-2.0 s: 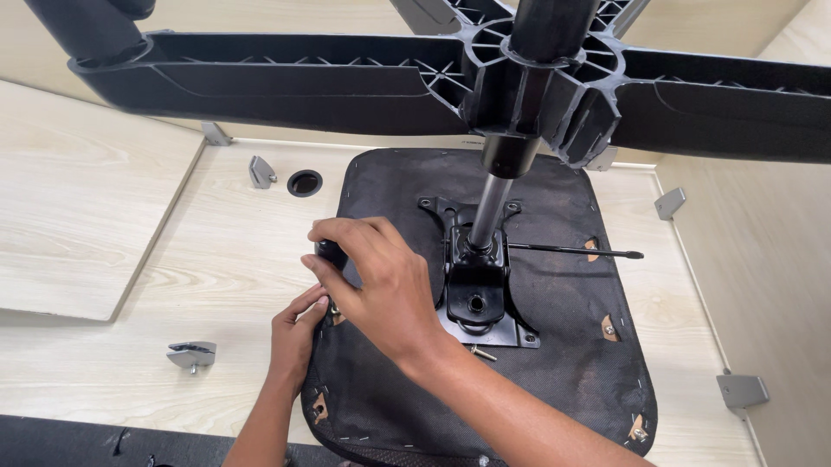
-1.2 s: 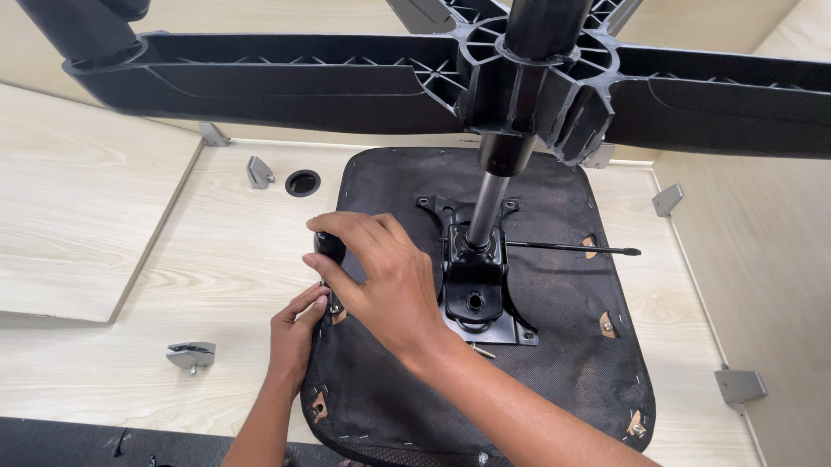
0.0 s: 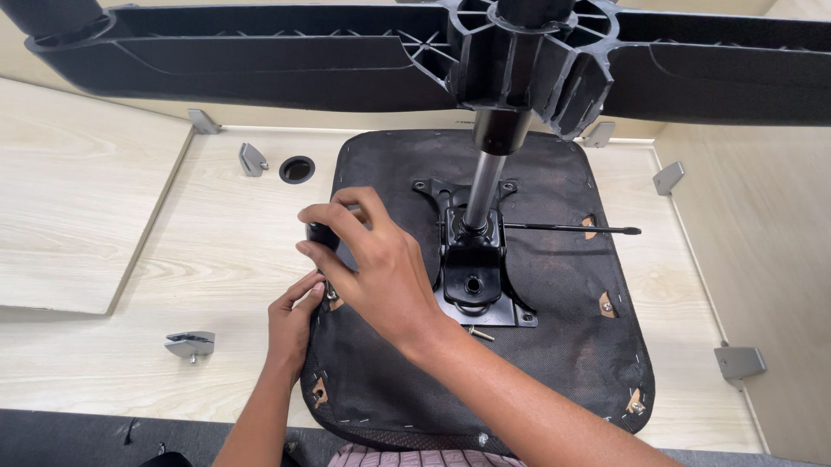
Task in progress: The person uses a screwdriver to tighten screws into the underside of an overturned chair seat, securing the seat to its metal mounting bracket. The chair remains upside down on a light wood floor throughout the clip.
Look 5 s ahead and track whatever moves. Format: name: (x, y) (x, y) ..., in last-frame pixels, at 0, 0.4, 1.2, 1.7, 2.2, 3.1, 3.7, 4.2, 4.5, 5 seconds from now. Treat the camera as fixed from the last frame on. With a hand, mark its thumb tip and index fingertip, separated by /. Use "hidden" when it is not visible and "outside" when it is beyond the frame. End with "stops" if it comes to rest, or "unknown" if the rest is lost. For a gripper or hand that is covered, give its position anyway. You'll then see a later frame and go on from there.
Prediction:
black-handled screwdriver: (322, 241) (316, 244) (331, 237) (310, 243) (304, 245) (320, 246) (303, 246) stops
right hand: (308, 249)/(310, 222) (301, 259)/(300, 219) (317, 229)/(323, 193) (305, 244)/(293, 211) (293, 258)/(285, 221) (288, 259)/(315, 232) (289, 260)/(288, 226) (286, 264)/(299, 224) (289, 269)/(291, 222) (293, 266)/(294, 226)

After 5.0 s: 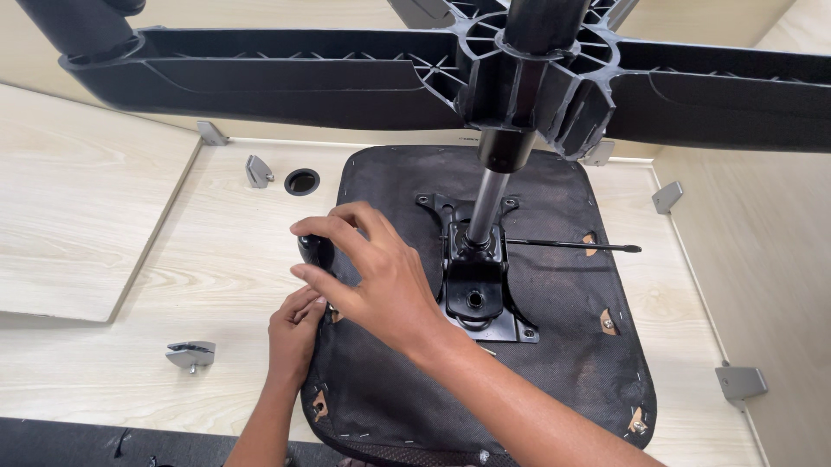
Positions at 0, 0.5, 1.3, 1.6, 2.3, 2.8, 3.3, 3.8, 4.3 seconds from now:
right hand: (303, 273)/(304, 235) (306, 264)/(321, 226) (302, 265)/(298, 226) (306, 266)/(305, 226) (298, 268)/(312, 226) (303, 269)/(301, 232) (304, 265)/(296, 236) (291, 271)/(310, 224) (308, 265)/(290, 226)

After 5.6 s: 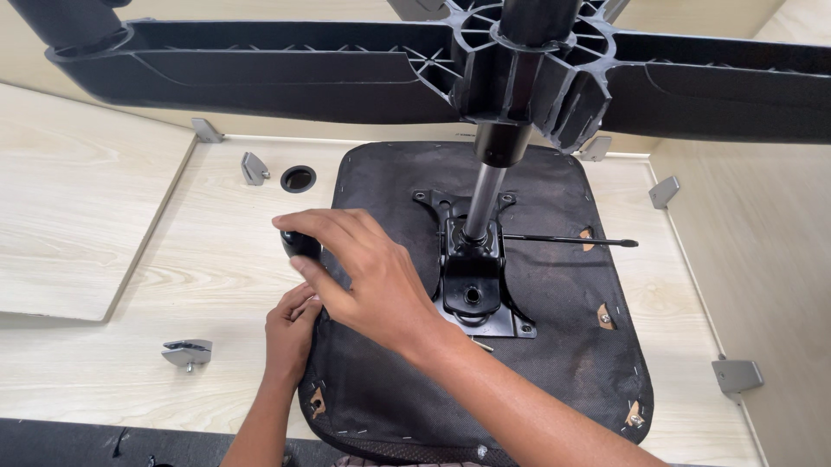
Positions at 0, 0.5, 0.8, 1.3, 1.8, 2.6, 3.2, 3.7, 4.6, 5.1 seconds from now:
black-handled screwdriver: (303, 249) (314, 253) (317, 250) (303, 255) (303, 256) (307, 245) (317, 245) (322, 239) stops
right hand: (296, 263)/(281, 223) (283, 272)/(297, 235) (290, 266)/(308, 223) (294, 268)/(278, 221) (288, 269)/(274, 225) (303, 253)/(291, 208) (302, 253)/(305, 220) (314, 246)/(314, 206) (301, 253)/(323, 228) (313, 240)/(305, 203)

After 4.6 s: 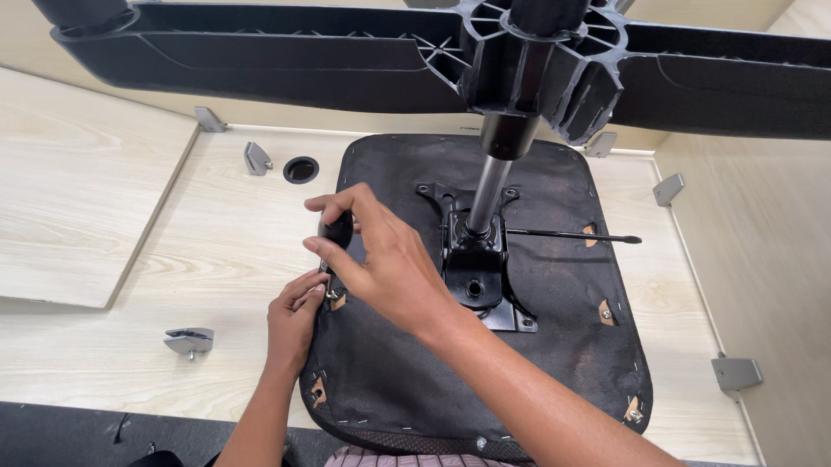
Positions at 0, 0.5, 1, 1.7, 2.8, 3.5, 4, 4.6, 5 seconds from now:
black-handled screwdriver: (336, 233) (332, 233) (387, 237) (431, 312) (437, 314) stops
left hand: (320, 289)/(327, 277) (324, 303)/(332, 280) (340, 301)/(340, 290) (335, 297)/(335, 287) (349, 292)/(329, 288) (346, 295)/(330, 288) (335, 296)/(339, 289) (349, 295)/(334, 285) (344, 292)/(334, 291)
right hand: (309, 246)/(332, 222) (322, 233)/(315, 196) (389, 194)/(391, 179) (407, 242)/(402, 237) stops

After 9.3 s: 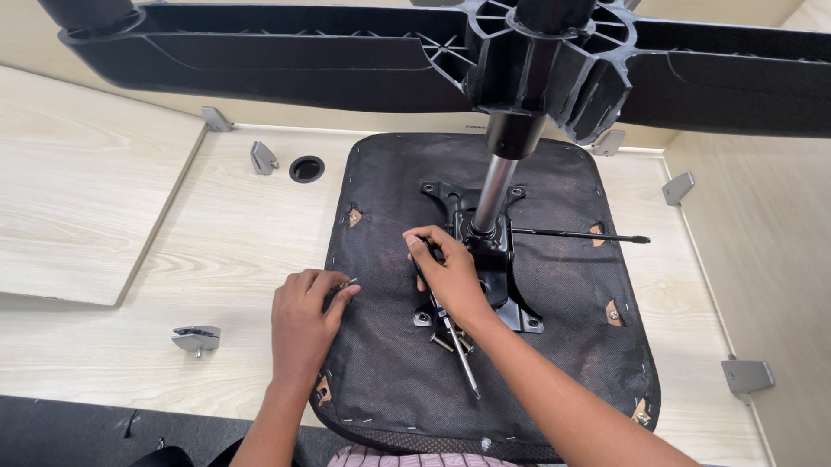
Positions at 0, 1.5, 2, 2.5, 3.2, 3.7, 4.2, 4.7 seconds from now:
black-handled screwdriver: (443, 311) (427, 262) (398, 210) (390, 188) (391, 186) (389, 183) (354, 160) (341, 151)
silver screw: (349, 282) (416, 328) stops
left hand: (359, 286)/(342, 282) (400, 283)/(403, 288) (369, 244)/(370, 242) (377, 240)/(343, 212) stops
right hand: (410, 240)/(405, 239) (428, 185)/(418, 202) (397, 192)/(409, 183) (374, 188)/(393, 170) (379, 184)/(394, 167) (374, 182)/(391, 165) (332, 161)/(357, 150) (312, 155)/(339, 146)

